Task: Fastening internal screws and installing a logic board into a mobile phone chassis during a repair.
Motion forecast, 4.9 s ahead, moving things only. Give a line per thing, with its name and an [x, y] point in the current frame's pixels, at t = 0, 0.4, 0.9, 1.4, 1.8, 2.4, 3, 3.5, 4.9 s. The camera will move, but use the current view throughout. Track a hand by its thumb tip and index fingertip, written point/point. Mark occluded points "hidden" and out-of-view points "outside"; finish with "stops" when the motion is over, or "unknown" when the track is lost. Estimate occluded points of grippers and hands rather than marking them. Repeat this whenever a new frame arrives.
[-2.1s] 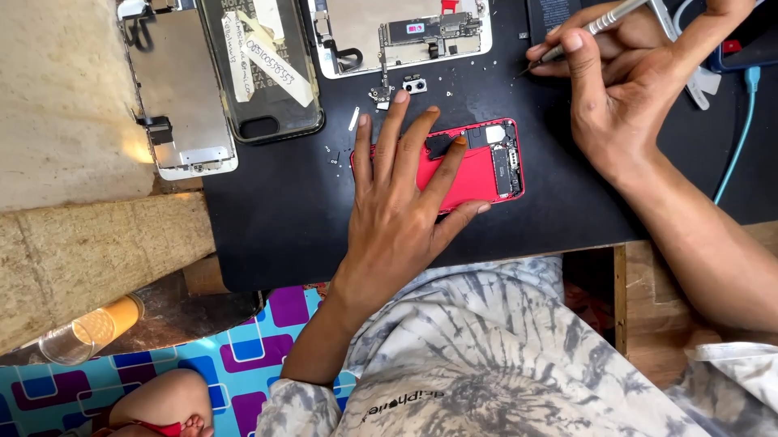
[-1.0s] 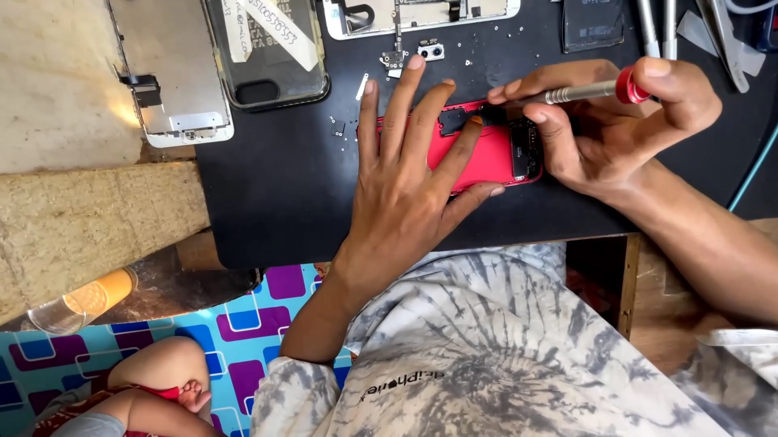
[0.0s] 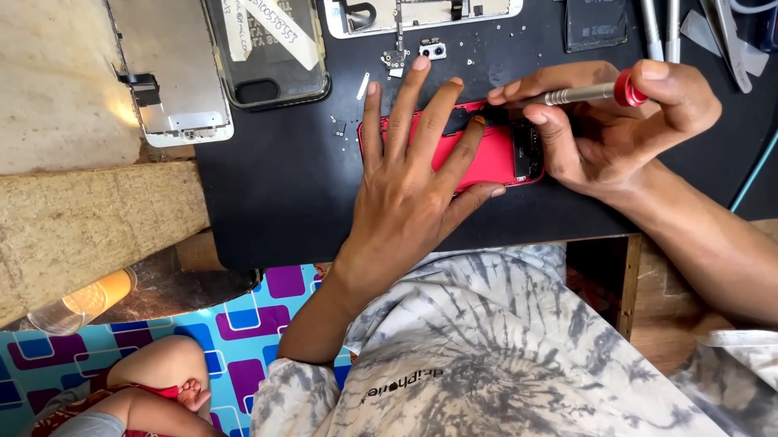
red-capped screwdriver: [574, 93] [575, 93] [571, 94] [569, 94] [554, 91] [544, 83] [540, 84] [597, 15] [596, 25]
right hand: [535, 104]/[643, 80] [541, 101]/[650, 76] [535, 99]/[641, 77] [532, 101]/[634, 77] [509, 103]/[614, 68] [504, 93]/[606, 49] [505, 90]/[602, 56] outside [598, 18]/outside

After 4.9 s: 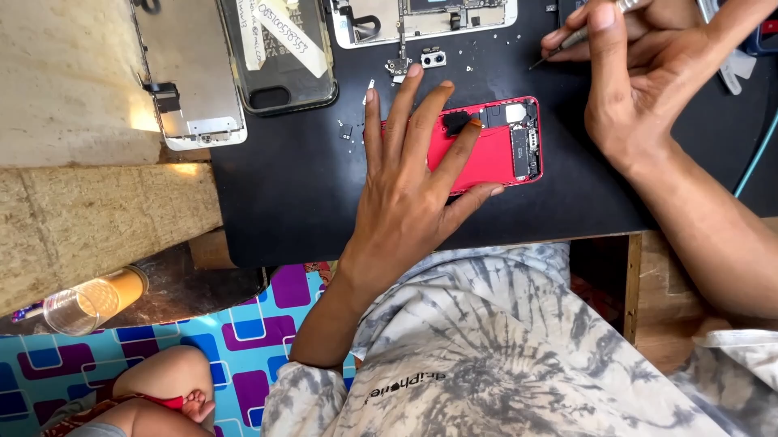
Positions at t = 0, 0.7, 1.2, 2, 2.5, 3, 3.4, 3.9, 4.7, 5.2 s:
red phone chassis: [453, 148] [454, 150] [454, 151] [450, 150] [450, 152] [449, 151] [448, 152] [463, 155] [440, 159] [447, 153]
red-capped screwdriver: [583, 32] [541, 92] [534, 95] [504, 111] [509, 111] [504, 109] [504, 136] [741, 105] [706, 23] [701, 65]
left hand: [502, 182]/[476, 128] [501, 180]/[469, 130] [502, 181]/[470, 131] [500, 181]/[468, 129] [502, 183]/[470, 129] [499, 184]/[469, 134] [495, 187]/[469, 136] [491, 182]/[472, 135] [426, 209]/[372, 145] [430, 204]/[376, 140]
right hand: [586, 26]/outside [528, 106]/[629, 56] [520, 108]/[614, 60] [511, 116]/[566, 72] [501, 118]/[579, 70] [509, 107]/[582, 63] [494, 105]/[582, 73] [552, 62]/outside [702, 53]/[690, 23] [694, 60]/[706, 25]

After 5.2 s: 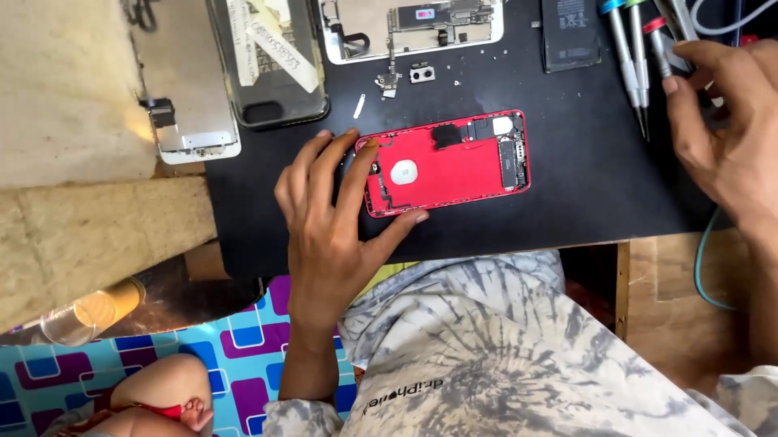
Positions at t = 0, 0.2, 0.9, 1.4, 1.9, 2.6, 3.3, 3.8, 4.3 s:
red phone chassis: [444, 164] [449, 162] [447, 163] [450, 165] [457, 157] [455, 155] [462, 151] [460, 153] [456, 154]
left hand: [428, 212]/[377, 151] [437, 208]/[384, 148] [429, 215]/[379, 172] [430, 215]/[381, 191] [434, 208]/[386, 182] [435, 206]/[388, 176] [440, 205]/[393, 168] [436, 202]/[389, 168] [432, 201]/[385, 167]
right hand: [678, 77]/[688, 45] [565, 167]/[597, 93] [523, 188]/[538, 129] [521, 192]/[541, 137] [526, 183]/[552, 132] [534, 37]/[522, 7] unknown

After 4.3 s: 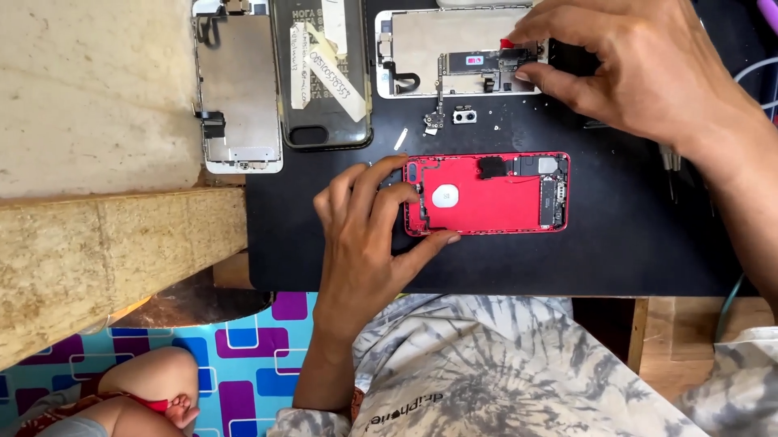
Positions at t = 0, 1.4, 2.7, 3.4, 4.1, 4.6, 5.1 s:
red phone chassis: [485, 194] [484, 203] [473, 214] [473, 212] stops
phone logic board: [483, 61] [505, 79] [472, 157] [466, 168] [467, 174] stops
left hand: [457, 235]/[416, 200] [454, 235]/[410, 181] [404, 230]/[402, 216] [402, 228]/[404, 219] [404, 226]/[405, 219] [408, 232]/[406, 228] [415, 232]/[406, 232]
right hand: [534, 71]/[528, 38] [553, 107]/[568, 78] [520, 161]/[527, 138] [510, 172]/[517, 150] [512, 182]/[516, 159] [516, 186]/[523, 170] [514, 179]/[517, 159]

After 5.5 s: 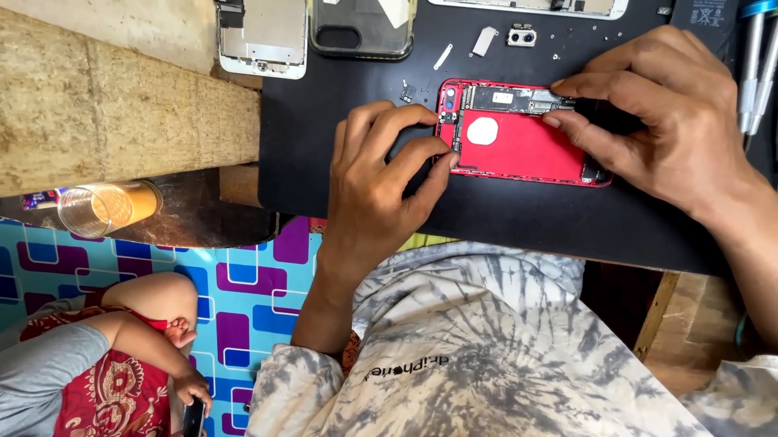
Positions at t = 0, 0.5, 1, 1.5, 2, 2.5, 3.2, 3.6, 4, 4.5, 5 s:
left hand: [451, 156]/[442, 153] [453, 155]/[445, 150] [452, 154]/[443, 152] [454, 157]/[445, 150] [450, 156]/[442, 155] [450, 154]/[443, 154] [464, 131]/[446, 75] [460, 126]/[447, 84] [463, 130]/[450, 90] [485, 125]/[469, 84] [510, 117]/[520, 99]
right hand: [556, 114]/[567, 89] [558, 113]/[566, 90] [550, 114]/[561, 92] [548, 117]/[558, 90] [573, 122]/[575, 100] [571, 118]/[564, 91] [566, 120]/[567, 97] [565, 122]/[566, 95] [563, 122]/[563, 101] [565, 124]/[569, 102] [600, 118]/[594, 105]

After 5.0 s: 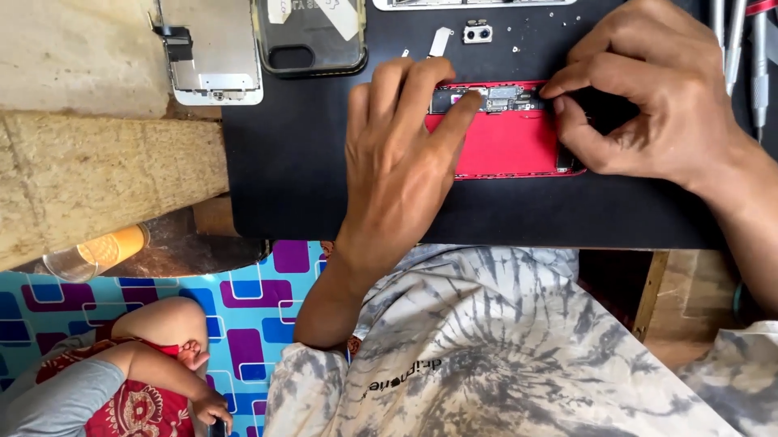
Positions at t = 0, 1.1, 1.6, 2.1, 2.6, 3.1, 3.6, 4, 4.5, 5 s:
red phone chassis: [489, 131] [493, 128] [517, 120] [508, 122] [507, 128] [511, 125] [509, 127] stops
blue-capped screwdriver: [717, 24] [717, 24] [729, 27] [726, 14] [739, 41] [693, 43] [674, 45] [664, 46] [665, 41] [675, 42]
phone logic board: [477, 100] [483, 95] [505, 88] [496, 88] [495, 95] [500, 93] [497, 94] [494, 95] stops
left hand: [464, 116]/[471, 97] [462, 117]/[472, 94] [476, 120]/[487, 93] [475, 112]/[480, 94] [471, 121]/[480, 96] [471, 114]/[480, 94] [469, 116]/[481, 92] [467, 117]/[481, 92] [474, 116]/[477, 101] [484, 125]/[484, 102]
right hand: [564, 102]/[555, 90] [577, 118]/[579, 104] [719, 63]/[748, 57] [716, 53]/[737, 49] [748, 28]/[739, 12] [621, 81]/[663, 42] [609, 83]/[647, 45] [604, 78]/[636, 43] [622, 67]/[655, 33] [631, 65]/[666, 32]

